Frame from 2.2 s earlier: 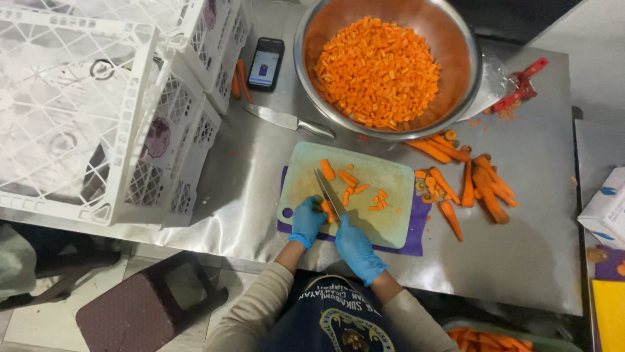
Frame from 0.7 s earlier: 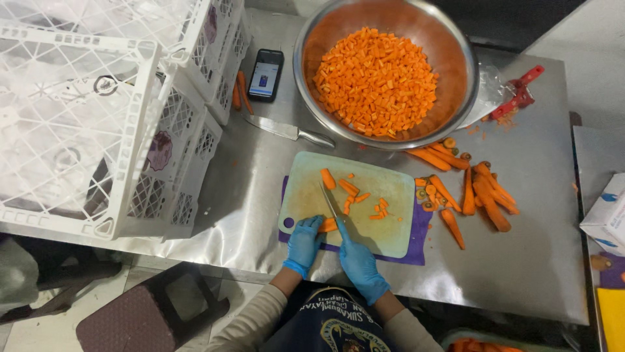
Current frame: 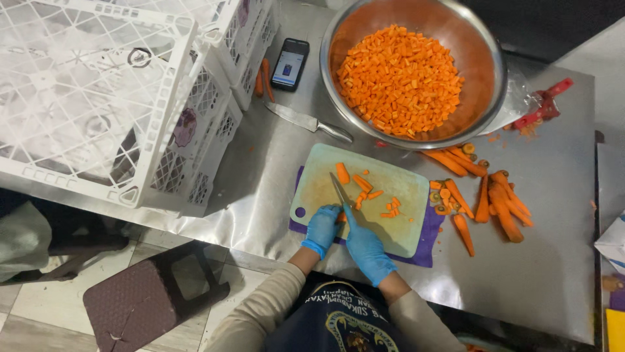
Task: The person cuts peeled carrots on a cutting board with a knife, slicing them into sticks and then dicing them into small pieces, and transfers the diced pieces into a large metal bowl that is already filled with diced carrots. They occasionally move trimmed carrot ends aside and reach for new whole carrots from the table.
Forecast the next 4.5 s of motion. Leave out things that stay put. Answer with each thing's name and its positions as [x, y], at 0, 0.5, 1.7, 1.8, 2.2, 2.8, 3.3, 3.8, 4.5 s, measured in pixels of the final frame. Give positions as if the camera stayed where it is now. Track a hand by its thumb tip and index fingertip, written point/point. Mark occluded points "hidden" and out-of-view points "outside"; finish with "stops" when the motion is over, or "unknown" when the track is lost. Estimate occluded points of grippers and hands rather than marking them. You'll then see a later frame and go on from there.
steel chef's knife: [342, 198] [340, 199] [372, 224] [374, 226] [351, 215] [347, 203] stops
short carrot chunk: [362, 183] [362, 183] [372, 188] [373, 189] [342, 209] [340, 211] [341, 212] [344, 215] [344, 217]
left hand: [343, 221]/[343, 206] [343, 225]/[341, 211] [373, 184]/[377, 180] [376, 182]/[378, 180] [345, 207]/[350, 198] [342, 218]/[339, 199] stops

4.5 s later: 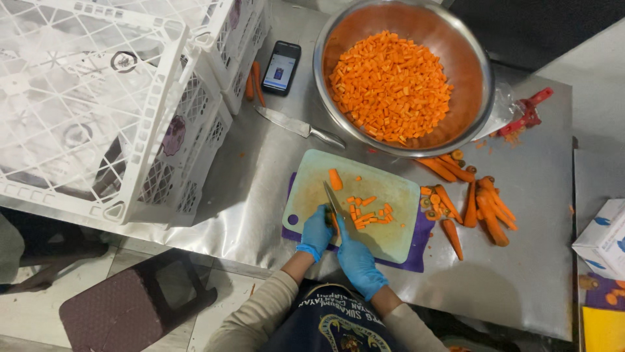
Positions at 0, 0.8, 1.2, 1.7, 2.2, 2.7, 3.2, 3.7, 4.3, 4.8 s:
steel chef's knife: [335, 206] [351, 208] [340, 204] [332, 199] [327, 205] [346, 230] [341, 211] [334, 207] [339, 207] [337, 213]
short carrot chunk: [335, 180] [335, 180] [335, 180] [335, 180] [335, 180] [337, 182] [336, 228] stops
left hand: [334, 222]/[330, 207] [327, 229]/[330, 214] [322, 226]/[324, 213] [324, 226]/[326, 218] [327, 225]/[327, 219] [328, 184]/[340, 170] [325, 225]/[333, 211] [333, 229]/[330, 213] [335, 231]/[333, 214] [336, 233]/[334, 217]
right hand: [344, 246]/[342, 215] [355, 249]/[359, 221] [348, 245]/[348, 217] [341, 235]/[339, 207] [337, 238]/[334, 211] [357, 264]/[358, 237] [350, 248]/[354, 222] [344, 249]/[345, 219] [348, 252]/[349, 222] [348, 254]/[348, 224]

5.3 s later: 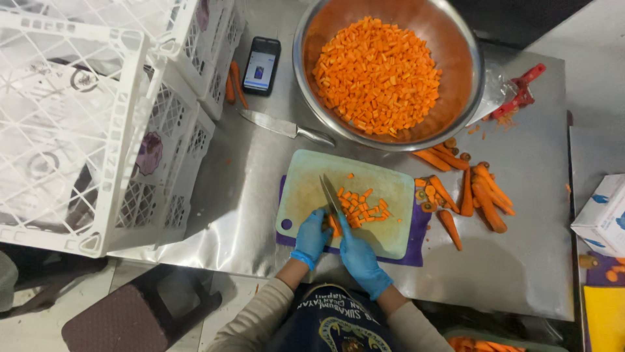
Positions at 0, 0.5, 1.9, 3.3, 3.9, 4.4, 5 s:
steel chef's knife: [334, 200] [331, 206] [334, 198] [361, 207] [454, 256] [397, 218] [421, 217]
tapered peeled carrot: [450, 229] [450, 229] [450, 229] [450, 229] [443, 219] [274, 207] [265, 199]
left hand: [331, 230]/[327, 212] [331, 230]/[328, 214] [321, 229]/[321, 214] [353, 210]/[355, 197] [412, 225]/[417, 213] [276, 210]/[267, 208] [274, 209]/[270, 198]
right hand: [343, 244]/[344, 214] [345, 250]/[343, 217] [344, 242]/[345, 212] [361, 238]/[362, 232] [432, 274]/[436, 267] [384, 238]/[392, 231] [401, 242]/[401, 237]

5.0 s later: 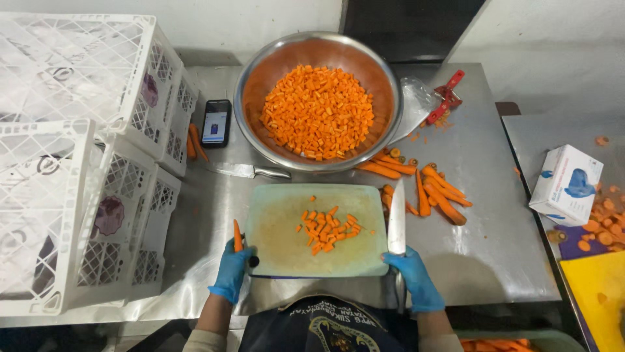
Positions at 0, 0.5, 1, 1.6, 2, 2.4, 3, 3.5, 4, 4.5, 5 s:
steel chef's knife: [396, 227] [449, 153] [429, 167] [380, 218] [339, 221] [367, 219] [337, 224] [349, 220] [357, 224] [339, 232] [328, 234]
pale green cutting board: [316, 230] [330, 168] [327, 193] [316, 233] stops
small pile of diced carrot: [328, 230] [345, 161] hidden hidden hidden hidden hidden hidden hidden hidden hidden
tapered peeled carrot: [237, 239] [225, 189] [230, 216] [283, 231] [329, 235] [318, 225] [330, 237] [330, 235] [328, 231] [325, 250] [330, 249]
left hand: [254, 248]/[250, 239] [244, 202]/[248, 184] [246, 231]/[248, 209] [283, 242]/[276, 233] [326, 242]/[323, 235] [327, 244]/[325, 227] [330, 246]/[327, 236] [322, 242]/[327, 231] [321, 239]/[328, 227] [329, 257]/[328, 246] [331, 256]/[333, 244]
right hand: [383, 255]/[383, 250] [428, 184]/[425, 178] [414, 202]/[412, 195] [386, 244]/[387, 236] [350, 248]/[352, 236] [363, 239]/[368, 233] [352, 259]/[352, 251] [353, 245]/[357, 235] [361, 258]/[365, 248] [351, 267]/[351, 254] [350, 273]/[348, 258]

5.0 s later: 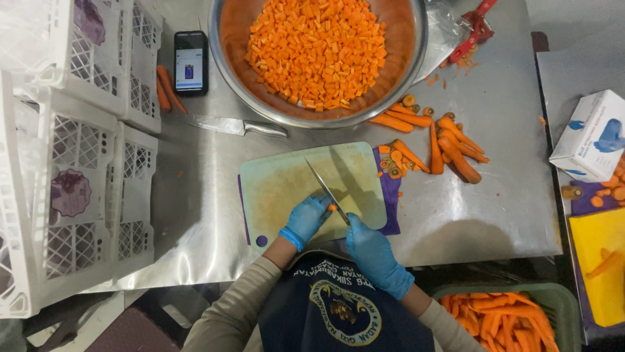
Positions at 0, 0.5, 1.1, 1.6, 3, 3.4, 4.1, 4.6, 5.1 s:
steel chef's knife: [328, 193] [327, 190] [324, 189] [320, 187] [324, 178] [324, 181] [326, 185] [339, 190] [367, 190]
tapered peeled carrot: [331, 207] [331, 207] [332, 208] [332, 208] [325, 195] [324, 194] [325, 194] [329, 201] [327, 206]
left hand: [331, 211]/[333, 199] [331, 213]/[329, 201] [332, 214]/[329, 205] [331, 213]/[328, 204] [328, 209]/[318, 179] [326, 214]/[320, 171] [328, 214]/[322, 172] [332, 202]/[333, 171] [338, 194]/[341, 192]
right hand: [352, 233]/[350, 217] [356, 228]/[353, 222] [350, 226]/[349, 215] [343, 224]/[343, 210] [340, 224]/[339, 198] [338, 228]/[338, 200] [338, 230]/[337, 199] [351, 230]/[354, 201] [367, 224]/[378, 199]

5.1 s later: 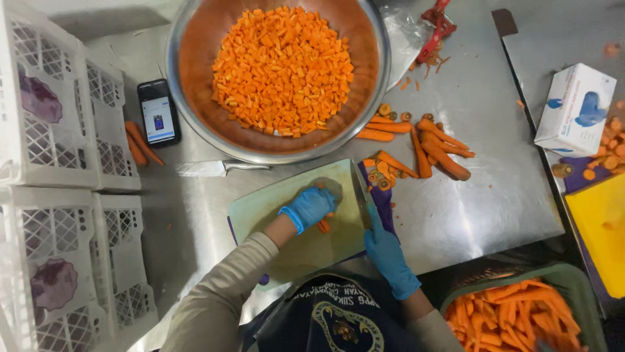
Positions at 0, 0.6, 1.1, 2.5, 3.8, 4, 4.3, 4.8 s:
steel chef's knife: [361, 198] [331, 193] [333, 200] [372, 198] [358, 208] [365, 193] [342, 196] [368, 184]
tapered peeled carrot: [324, 223] [329, 201] [329, 208] [329, 218] [250, 227] stops
tapered peeled carrot: [375, 135] [375, 135] [375, 135] [375, 135] [369, 164] [338, 214] [337, 218] [319, 200]
left hand: [333, 208]/[336, 205] [333, 224]/[333, 213] [329, 221]/[324, 179] [332, 242]/[341, 207] [344, 178]/[345, 162] [322, 225]/[322, 205] [319, 231]/[318, 213] [320, 221]/[320, 202]
right hand: [368, 234]/[374, 206] [345, 237]/[345, 209] [345, 238]/[344, 209] [374, 233]/[384, 206] [361, 230]/[365, 214] [369, 225]/[375, 211] [358, 233]/[360, 220] [368, 214]/[373, 205]

